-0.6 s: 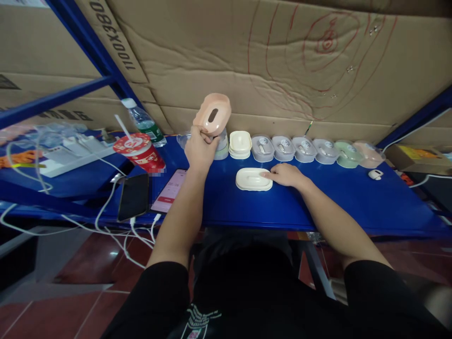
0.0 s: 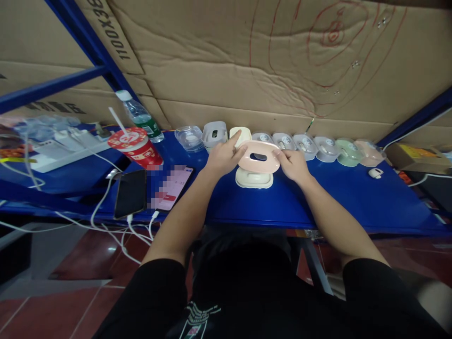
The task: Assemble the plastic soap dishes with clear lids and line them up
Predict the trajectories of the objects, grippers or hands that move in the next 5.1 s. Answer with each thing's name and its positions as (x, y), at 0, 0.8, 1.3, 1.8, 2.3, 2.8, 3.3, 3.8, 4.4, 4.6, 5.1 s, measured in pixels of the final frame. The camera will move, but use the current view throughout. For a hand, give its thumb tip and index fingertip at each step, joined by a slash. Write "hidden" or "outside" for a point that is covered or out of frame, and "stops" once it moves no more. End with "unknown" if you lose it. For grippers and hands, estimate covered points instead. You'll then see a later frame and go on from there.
pink soap dish tray: (258, 157) (254, 174) (254, 174) (254, 174) (254, 174) (259, 176) (260, 175) (259, 175) (260, 173) (259, 174) (283, 174)
clear plastic lid: (189, 137) (194, 133) (188, 129) (261, 144) (254, 170) (259, 170) (260, 169) (259, 169) (260, 169) (260, 170) (283, 170)
left hand: (244, 148)/(242, 145) (196, 136)/(196, 129) (189, 131)/(184, 128) (244, 138)/(244, 138) (245, 161)/(239, 174) (249, 162)/(243, 172) (251, 161)/(245, 170) (251, 161)/(244, 173) (252, 165)/(252, 162) (252, 166)/(252, 161) (269, 187)/(273, 173)
right hand: (274, 149)/(278, 164) (261, 165)/(272, 176) (263, 163)/(273, 173) (275, 146)/(273, 158) (264, 163)/(277, 178) (268, 166)/(280, 179) (269, 170)/(279, 180) (269, 164)/(279, 177) (270, 160)/(268, 162) (266, 164)/(266, 161) (279, 157)/(281, 149)

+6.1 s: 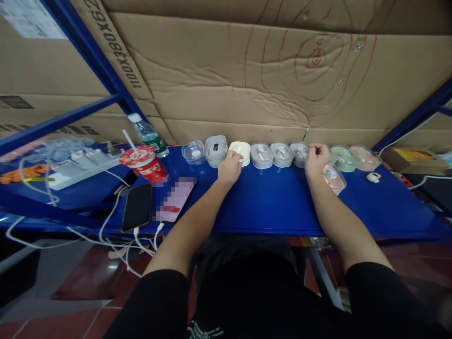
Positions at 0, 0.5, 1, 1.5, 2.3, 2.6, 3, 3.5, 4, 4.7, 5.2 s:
pink soap dish tray: (334, 180) (347, 180) (341, 180) stops
clear plastic lid: (333, 176) (347, 177) (343, 177) stops
cream soap dish base: (240, 152) (243, 139) (259, 170) (261, 181) (255, 188) hidden hidden hidden hidden hidden hidden
gray soap dish tray: (215, 147) (215, 147) (215, 147) (216, 146) (253, 168) (254, 186) (253, 184) stops
clear plastic lid: (194, 151) (194, 151) (194, 151) (194, 151) (194, 151) (194, 151) (194, 151) (195, 144) (258, 158) (255, 180) (256, 179)
left hand: (241, 162)/(242, 159) (241, 156)/(236, 155) (245, 166)/(246, 162) (223, 159)/(221, 153) (241, 160)/(239, 158) (244, 178)/(240, 181) (222, 152)/(221, 155) (196, 150)/(194, 148) (246, 154)/(245, 152) (249, 174)/(241, 183) (251, 174)/(243, 181)
right hand: (311, 146)/(309, 147) (315, 147)/(316, 150) (266, 167)/(271, 168) (266, 177)/(278, 180) (265, 164)/(278, 172) (262, 178)/(277, 183) (261, 177)/(276, 184) (260, 179)/(275, 185) (270, 158)/(273, 168) (263, 173)/(277, 180) (264, 171)/(276, 179)

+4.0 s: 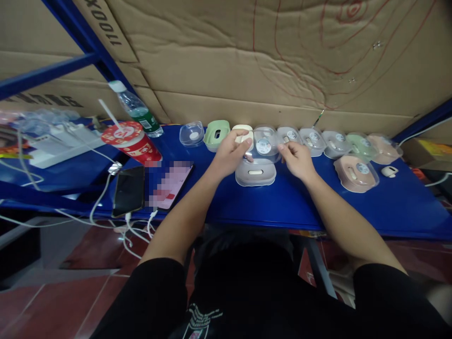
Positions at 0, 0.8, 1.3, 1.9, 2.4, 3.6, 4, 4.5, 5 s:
gray soap dish tray: (256, 172) (257, 173) (259, 172) (310, 175) hidden (332, 171) stops
clear plastic lid: (263, 143) (257, 168) (259, 167) (309, 171) hidden (334, 167) stops
cream soap dish base: (242, 132) (242, 132) (242, 132) (242, 132) (240, 137) (253, 172) stops
green soap dish tray: (217, 134) (217, 134) (217, 134) (217, 134) (217, 134) (217, 134) (218, 131) (249, 129) (257, 158)
left hand: (249, 138)/(248, 136) (251, 161)/(241, 171) (253, 162)/(244, 169) (267, 176)/(276, 166) (247, 157)/(248, 144) (239, 150)/(236, 144) (221, 145)/(218, 137) (233, 127)/(228, 124) (244, 151)/(241, 154)
right hand: (277, 144)/(279, 156) (267, 161)/(282, 170) (269, 158)/(281, 168) (272, 150)/(268, 148) unknown

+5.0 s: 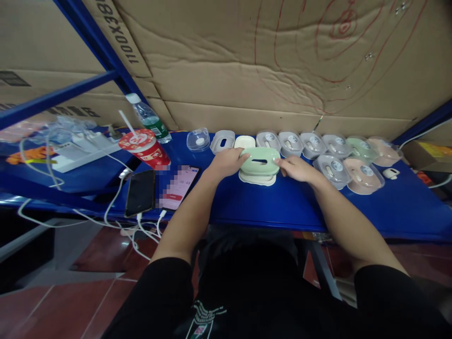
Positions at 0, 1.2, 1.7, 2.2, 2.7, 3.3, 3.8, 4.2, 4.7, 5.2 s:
green soap dish tray: (260, 161) (256, 172) (256, 172) (256, 172) (257, 173) (272, 172) (308, 172) (312, 171) stops
clear plastic lid: (198, 139) (199, 137) (246, 125) (257, 166) (257, 167) (274, 168) (308, 167) (314, 166) stops
cream soap dish base: (244, 142) (244, 142) (244, 142) (244, 142) (244, 142) (244, 142) (244, 142) (247, 153) (254, 172) (251, 175)
left hand: (248, 155)/(244, 158) (205, 146)/(206, 143) (232, 126)/(230, 118) (248, 148)/(246, 160) (247, 157)/(249, 156) (267, 169)/(263, 166) (258, 162)/(256, 151) (259, 165)/(256, 158) (258, 185)/(258, 181) (237, 156)/(230, 149)
right hand: (272, 158)/(284, 176) (265, 169)/(280, 182) (277, 150)/(277, 149) (269, 158)/(279, 164) (266, 161)/(269, 159) (281, 150)/(285, 147) (268, 155)/(269, 151) (281, 146)/(281, 151) (265, 172)/(259, 169) (260, 178)/(261, 174)

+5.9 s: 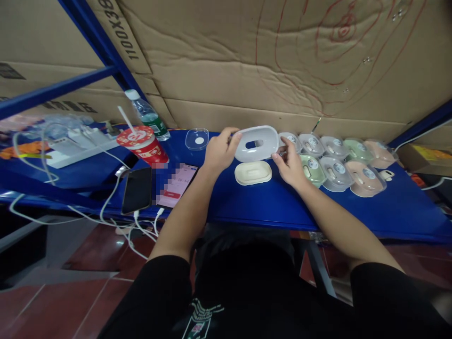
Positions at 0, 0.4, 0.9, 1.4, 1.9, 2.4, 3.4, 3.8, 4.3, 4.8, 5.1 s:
gray soap dish tray: (255, 143) (253, 168) (255, 169) (254, 169) (255, 171) (251, 170) (251, 170) (250, 170) (250, 170) (233, 150) (246, 145)
clear plastic lid: (197, 139) (197, 139) (197, 139) (197, 139) (197, 139) (197, 139) (252, 155) (251, 165) (251, 164) (234, 146) (246, 140)
left hand: (238, 134)/(237, 134) (243, 157)/(237, 165) (246, 162)/(242, 167) (245, 161)/(241, 165) (245, 166)/(244, 170) (229, 143)/(219, 140) (241, 138)/(247, 143) (243, 151)/(242, 161) (242, 153)/(243, 158) (224, 144)/(223, 140) (246, 151)/(239, 140)
right hand: (271, 154)/(275, 142) (262, 162)/(274, 175) (266, 160)/(272, 172) (265, 161)/(272, 177) (265, 159)/(270, 173) (263, 162)/(273, 178) (263, 158)/(268, 157) (259, 166)/(271, 171) (261, 163)/(269, 171) (259, 169)/(265, 173) (259, 172)/(264, 172)

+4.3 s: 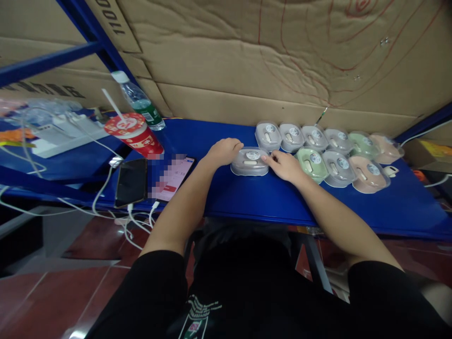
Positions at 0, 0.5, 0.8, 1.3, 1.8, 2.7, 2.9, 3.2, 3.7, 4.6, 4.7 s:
gray soap dish tray: (249, 163) (232, 142) (245, 136) (245, 136) (245, 136) (245, 136) (245, 136) (245, 136) (245, 135) (252, 120) (263, 117)
clear plastic lid: (251, 157) (233, 137) (246, 131) (245, 131) (245, 131) (212, 127) (214, 127) stops
left hand: (241, 145)/(242, 150) (223, 134)/(221, 131) (246, 143)/(239, 131) (244, 146)/(239, 128) (243, 145)/(244, 130) (216, 123)/(227, 127) (217, 119)/(234, 128) (221, 116)/(236, 128) (244, 137)/(239, 127) (248, 138)/(250, 131) (253, 141)/(256, 135)
right hand: (261, 156)/(270, 164) (259, 162)/(266, 166) (259, 165)/(264, 165) (259, 167)/(263, 165) (259, 167)/(264, 165) (260, 168)/(263, 165) (260, 168)/(264, 165) (260, 168)/(263, 165) (260, 168)/(264, 165) (250, 144)/(259, 130) (253, 132)/(260, 127)

